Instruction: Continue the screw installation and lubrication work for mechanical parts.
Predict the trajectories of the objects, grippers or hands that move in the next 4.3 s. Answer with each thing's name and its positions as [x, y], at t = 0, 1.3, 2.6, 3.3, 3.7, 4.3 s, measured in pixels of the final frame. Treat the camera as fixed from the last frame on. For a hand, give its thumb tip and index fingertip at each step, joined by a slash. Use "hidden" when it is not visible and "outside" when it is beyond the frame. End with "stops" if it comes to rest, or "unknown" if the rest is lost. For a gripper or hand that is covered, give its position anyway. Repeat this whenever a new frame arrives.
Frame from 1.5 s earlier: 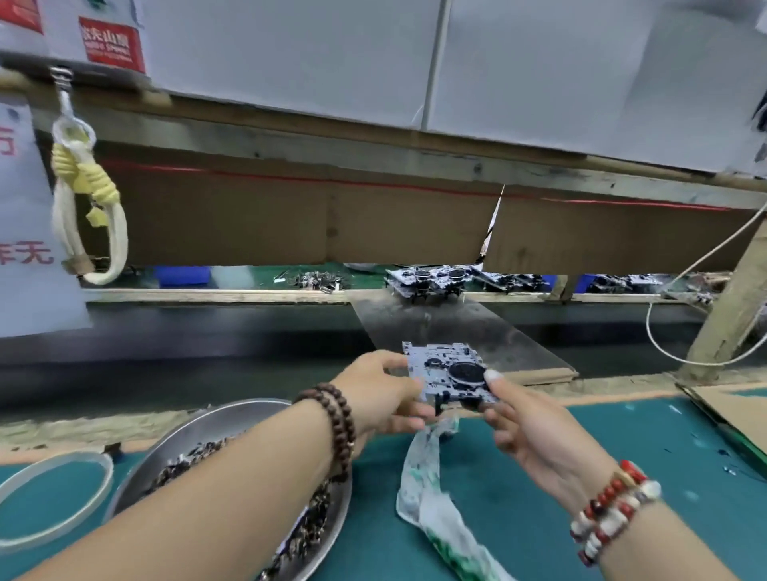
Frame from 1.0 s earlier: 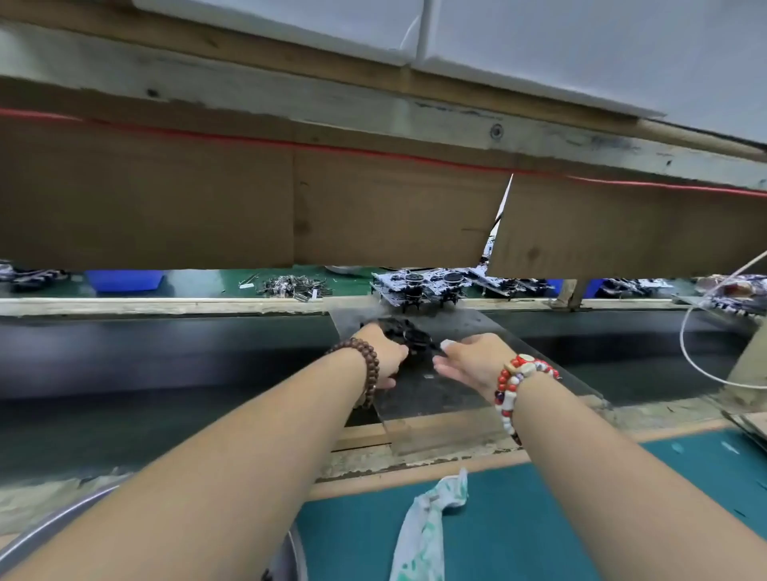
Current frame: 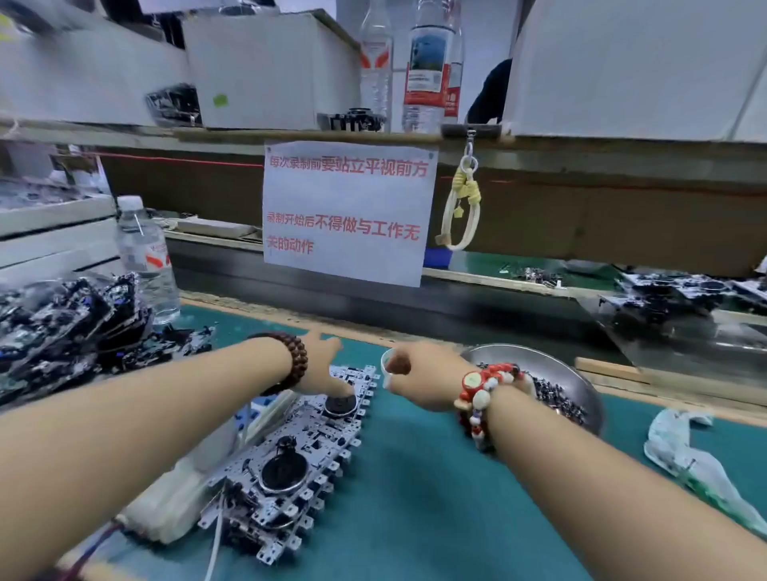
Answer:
grey cassette mechanism with black flywheel: [338, 400] [477, 520] [498, 531] [501, 542] stops
left hand: [356, 388]/[338, 343] [427, 452]/[465, 427] [443, 461]/[475, 432] [491, 453]/[499, 426] [500, 459]/[517, 444] [510, 469]/[515, 467]
right hand: [386, 374]/[390, 374] [534, 459]/[533, 450] [502, 402]/[495, 395] [526, 464]/[529, 470] [525, 473]/[526, 473] [513, 485]/[518, 484]

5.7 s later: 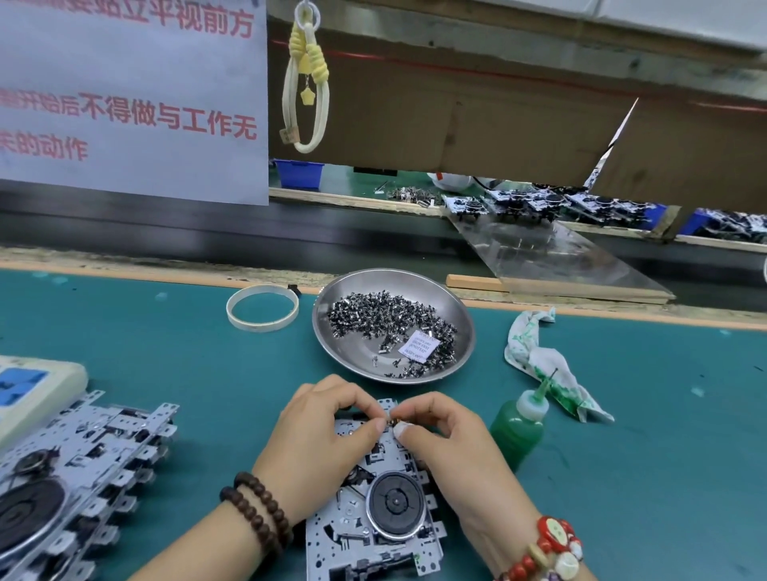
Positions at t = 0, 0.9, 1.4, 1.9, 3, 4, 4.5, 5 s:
grey cassette mechanism with black flywheel: [376, 497] [372, 493] [395, 481] [421, 480] [432, 504] stops
green squeeze bottle: [518, 430] [518, 430] [531, 420] [575, 411] [551, 423] stops
left hand: [386, 417]/[384, 427] [316, 461]/[307, 421] [349, 447]/[352, 425] [377, 457]/[366, 415] [381, 465]/[373, 414] stops
right hand: [388, 423]/[385, 413] [506, 456]/[556, 393] [532, 425]/[522, 403] [543, 397]/[545, 379] [533, 409]/[521, 416] stops

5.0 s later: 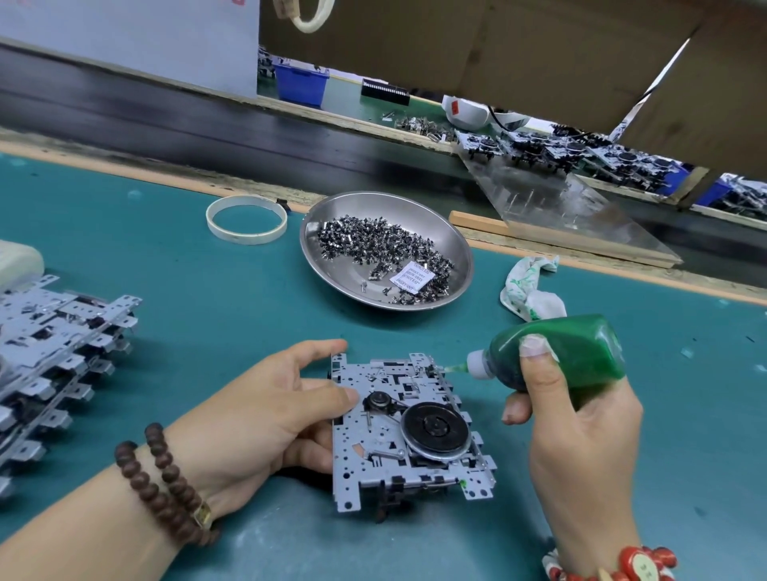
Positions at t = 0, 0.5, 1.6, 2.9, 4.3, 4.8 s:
grey cassette mechanism with black flywheel: [411, 429] [411, 430] [403, 415] [410, 421] stops
green squeeze bottle: [551, 353] [553, 355] [494, 376] [481, 377] [483, 378] [490, 375]
left hand: [361, 386]/[354, 335] [361, 391]/[358, 337] [360, 378]/[337, 304] [367, 382]/[344, 310] stops
right hand: [530, 342]/[516, 345] [531, 342]/[517, 343] [486, 355]/[465, 372] [472, 357]/[454, 372] [475, 366]/[457, 374] [480, 364]/[456, 374]

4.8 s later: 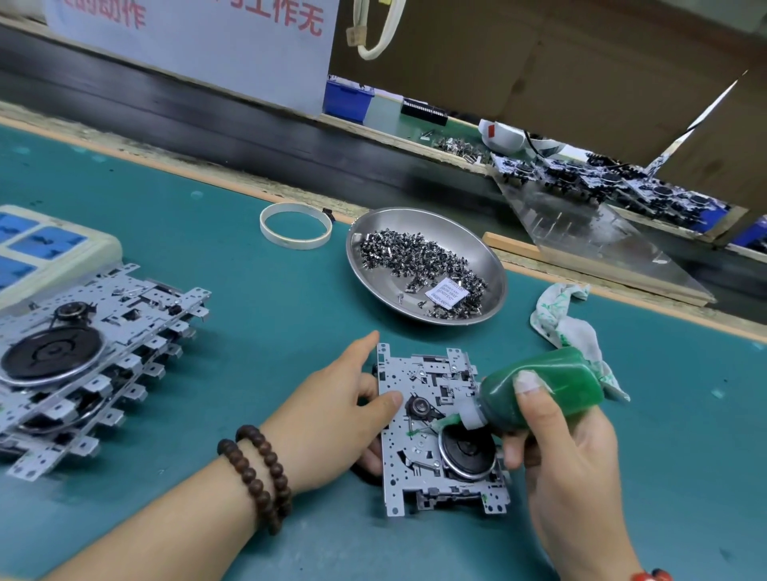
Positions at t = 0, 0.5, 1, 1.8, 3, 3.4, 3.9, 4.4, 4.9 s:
grey cassette mechanism with black flywheel: [440, 429] [440, 429] [440, 429] [441, 430] [435, 416] [424, 383] [551, 279] [634, 232] [584, 226]
green squeeze bottle: [536, 391] [551, 388] [542, 388] [537, 393] [587, 382] [550, 376] [542, 394] stops
left hand: [402, 387]/[383, 318] [400, 387]/[380, 318] [400, 389]/[382, 321] [400, 389]/[382, 321] [382, 385]/[385, 334] [369, 352]/[376, 301] [483, 240]/[493, 182] [604, 178]/[571, 170] [555, 222]/[553, 216]
right hand: [518, 381]/[496, 388] [556, 377]/[507, 382] [541, 377]/[506, 376] [525, 393]/[501, 378] [603, 370]/[565, 367] [513, 399]/[537, 361] [675, 378]/[688, 341] [670, 267]/[668, 266] [605, 241]/[606, 243]

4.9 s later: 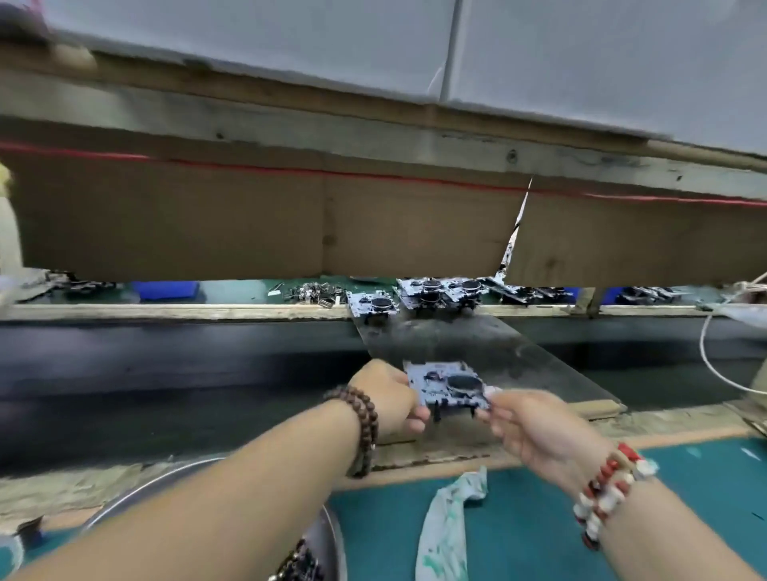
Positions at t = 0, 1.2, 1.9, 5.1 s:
grey cassette mechanism with black flywheel: [446, 388] [470, 431] [470, 431] hidden
white rag with green stains: [447, 527] outside outside outside
left hand: [410, 394]/[409, 377] outside outside unknown
right hand: [479, 395]/[478, 402] outside outside unknown

